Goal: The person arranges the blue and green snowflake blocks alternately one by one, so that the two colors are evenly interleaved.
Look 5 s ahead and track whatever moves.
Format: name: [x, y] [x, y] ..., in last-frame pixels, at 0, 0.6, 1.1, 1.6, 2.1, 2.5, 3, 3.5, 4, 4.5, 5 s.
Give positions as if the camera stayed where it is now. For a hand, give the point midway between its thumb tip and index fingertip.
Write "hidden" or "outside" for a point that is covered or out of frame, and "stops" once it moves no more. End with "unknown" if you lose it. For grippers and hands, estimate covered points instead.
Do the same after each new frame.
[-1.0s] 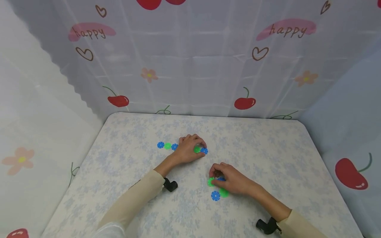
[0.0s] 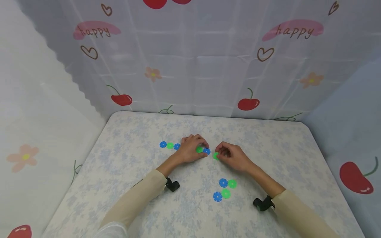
blue snowflake block: [223, 182] [223, 182] [223, 182] [223, 182] [223, 182] [224, 183] [225, 174] [225, 158] [222, 154] stops
right hand: [218, 154] [215, 152] [215, 152] [218, 157] [224, 182] [224, 183] [226, 174] [227, 157] [224, 152] stops

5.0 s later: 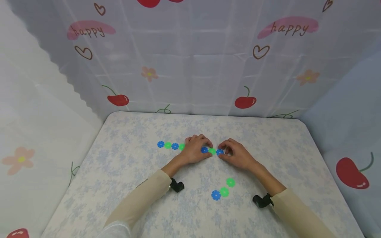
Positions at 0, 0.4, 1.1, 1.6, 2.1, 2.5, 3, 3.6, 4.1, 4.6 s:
green snowflake block: [230, 182] [230, 182] [233, 181] [232, 170] [230, 153] stops
left hand: [214, 151] [214, 152] [222, 152] [223, 152] [223, 152] [223, 152] [223, 152] [223, 152] [223, 152] [228, 152]
right hand: [220, 152] [228, 168] [232, 182] [233, 168] [232, 152] [229, 152] [228, 153] [228, 155] [219, 186] [217, 193]

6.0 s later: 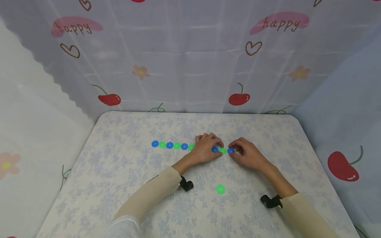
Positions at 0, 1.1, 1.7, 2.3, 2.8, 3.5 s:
green snowflake block: [221, 189] [221, 189] [221, 191] [222, 189] [238, 160] [240, 151]
left hand: [224, 151] [224, 150] [229, 150] stops
right hand: [231, 150] [228, 166] [219, 193] [222, 190] [238, 161] [240, 151]

